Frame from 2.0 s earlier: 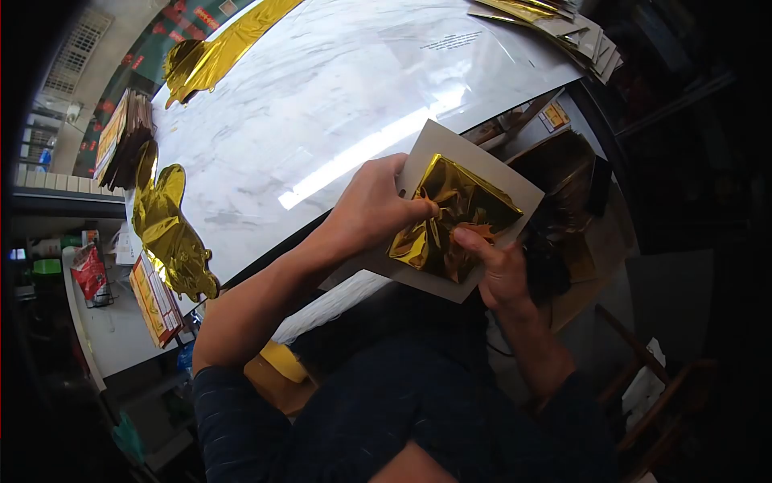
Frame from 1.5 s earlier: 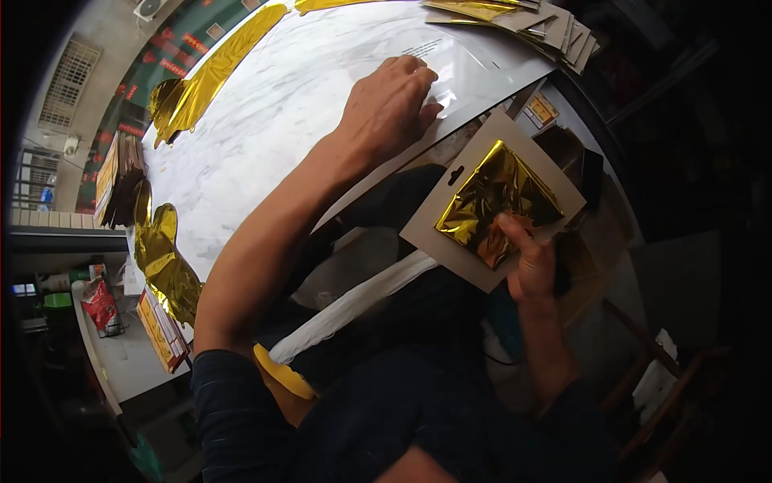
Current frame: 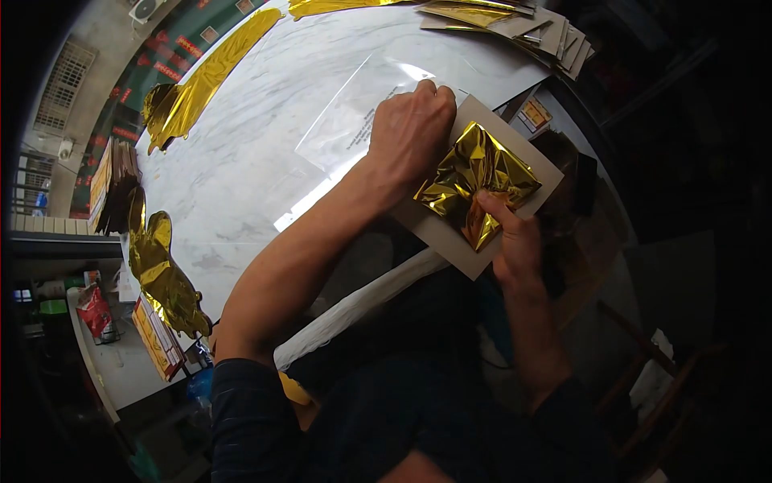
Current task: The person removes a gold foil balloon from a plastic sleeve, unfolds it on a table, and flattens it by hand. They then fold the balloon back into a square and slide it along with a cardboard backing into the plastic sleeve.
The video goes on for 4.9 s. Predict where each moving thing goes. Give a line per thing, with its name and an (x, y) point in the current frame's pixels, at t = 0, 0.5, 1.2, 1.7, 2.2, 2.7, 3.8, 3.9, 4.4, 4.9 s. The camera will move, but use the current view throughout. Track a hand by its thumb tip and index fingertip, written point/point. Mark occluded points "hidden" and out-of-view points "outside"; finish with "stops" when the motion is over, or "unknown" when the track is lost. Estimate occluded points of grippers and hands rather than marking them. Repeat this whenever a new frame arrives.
folded gold foil balloon: (476, 185) (473, 184) (460, 196) (441, 197) (439, 199) (412, 199) (398, 190) (396, 191) (369, 190) (320, 248)
brown cardboard backing: (474, 186) (472, 187) (451, 197) (435, 198) (432, 199) (405, 205) (395, 193) (393, 194) (367, 204) (322, 252)
clear plastic sleeve: (372, 121) (377, 125) (370, 142) (348, 144) (342, 145) (332, 158) (326, 141) (326, 142) (301, 161) (254, 222)
left hand: (434, 117)/(431, 108) (448, 103)/(441, 98) (411, 190)/(414, 165) (386, 199)/(387, 164) (386, 203)/(389, 168) (365, 204)/(372, 170) (355, 203)/(360, 170) (346, 201)/(347, 175) (363, 197)/(356, 178) (324, 241)/(312, 233)
right hand: (483, 195)/(490, 176) (478, 193)/(485, 173) (451, 207)/(460, 186) (433, 209)/(445, 188) (430, 211)/(440, 189) (436, 208)/(429, 202) (419, 219)/(414, 224) (418, 219)/(412, 223) (401, 224)/(399, 237) (354, 275)/(360, 284)

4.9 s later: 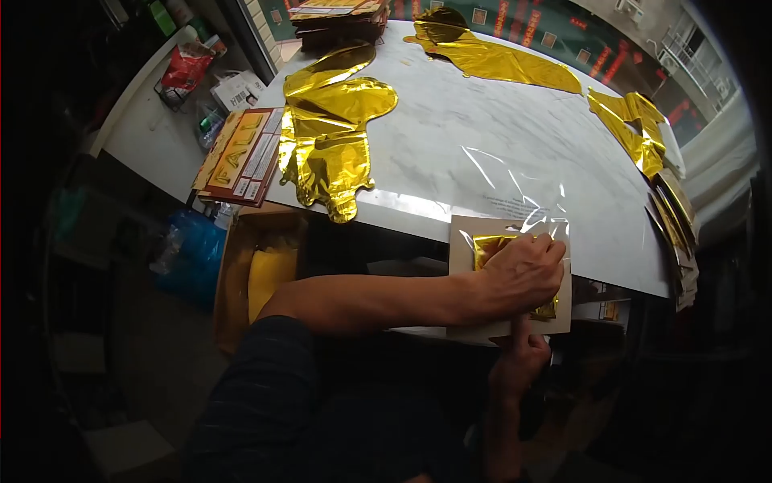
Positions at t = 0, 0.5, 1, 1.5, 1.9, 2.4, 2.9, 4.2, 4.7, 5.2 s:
folded gold foil balloon: (513, 272) (496, 267) (483, 257) (481, 256) (478, 249) (470, 240) (475, 242) (474, 252) (481, 252) (488, 249)
brown cardboard backing: (510, 275) (487, 271) (477, 259) (477, 257) (475, 252) (469, 243) (473, 245) (475, 248) (479, 247) (487, 244)
clear plastic sleeve: (513, 209) (486, 226) (482, 223) (481, 225) (480, 220) (471, 228) (473, 239) (476, 246) (479, 247) (487, 244)
left hand: (541, 275)/(541, 263) (498, 278)/(506, 261) (445, 362)/(446, 350) (446, 299)/(460, 299) (445, 285)/(460, 288) (437, 278)/(457, 285) (440, 281)/(462, 293) (542, 180)/(531, 190) (542, 182)/(529, 192) (490, 183)/(499, 180)
right hand: (522, 312)/(508, 321) (502, 305)/(490, 307) (483, 306)/(468, 307) (491, 305)/(486, 296) (478, 294)/(483, 282) (471, 303)/(461, 303) (478, 306)/(470, 299) (483, 303)/(473, 302) (493, 305)/(484, 307) (497, 301)/(489, 303)

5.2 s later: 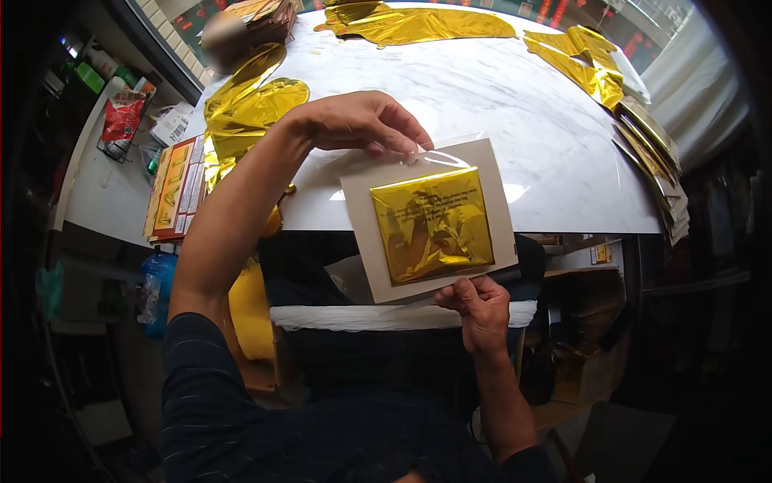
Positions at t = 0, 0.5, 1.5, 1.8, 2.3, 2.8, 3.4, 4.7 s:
folded gold foil balloon: (432, 226) (425, 225) (426, 215) (430, 208) (422, 208) (420, 207) (410, 216) (397, 224)
brown cardboard backing: (429, 221) (423, 220) (427, 211) (430, 204) (424, 202) (423, 201) (413, 208) (394, 218)
clear plastic sleeve: (429, 221) (423, 220) (427, 211) (430, 206) (424, 203) (423, 202) (412, 211) (394, 221)
left hand: (413, 153)/(427, 147) (423, 147)/(423, 150) (481, 126)/(473, 141) (486, 114)/(468, 139) (485, 113)/(469, 135) (465, 114)/(454, 125) (451, 113)/(447, 129) (419, 142)/(387, 155)
right hand: (459, 280)/(451, 284) (452, 277)/(446, 282) (451, 271)/(443, 274) (469, 262)/(455, 267) (469, 256)/(456, 256) (469, 255)/(458, 257) (464, 260)/(454, 260) (448, 269)/(440, 261)

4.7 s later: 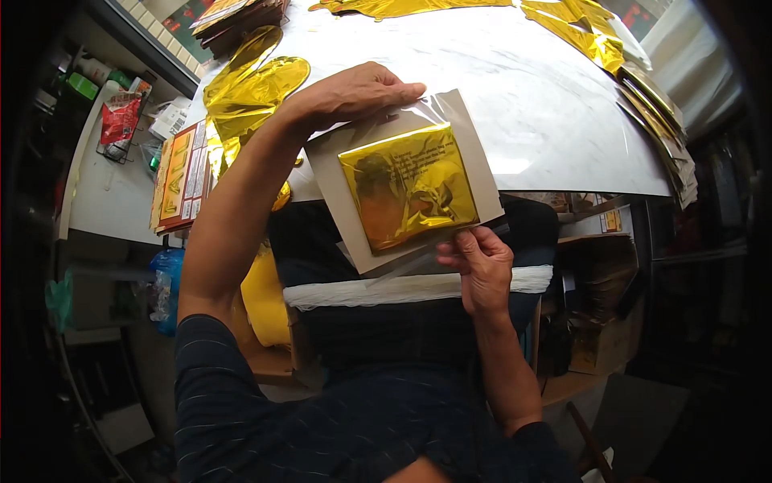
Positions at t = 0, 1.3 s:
left hand: (424, 103)/(393, 119) (382, 114)/(377, 121)

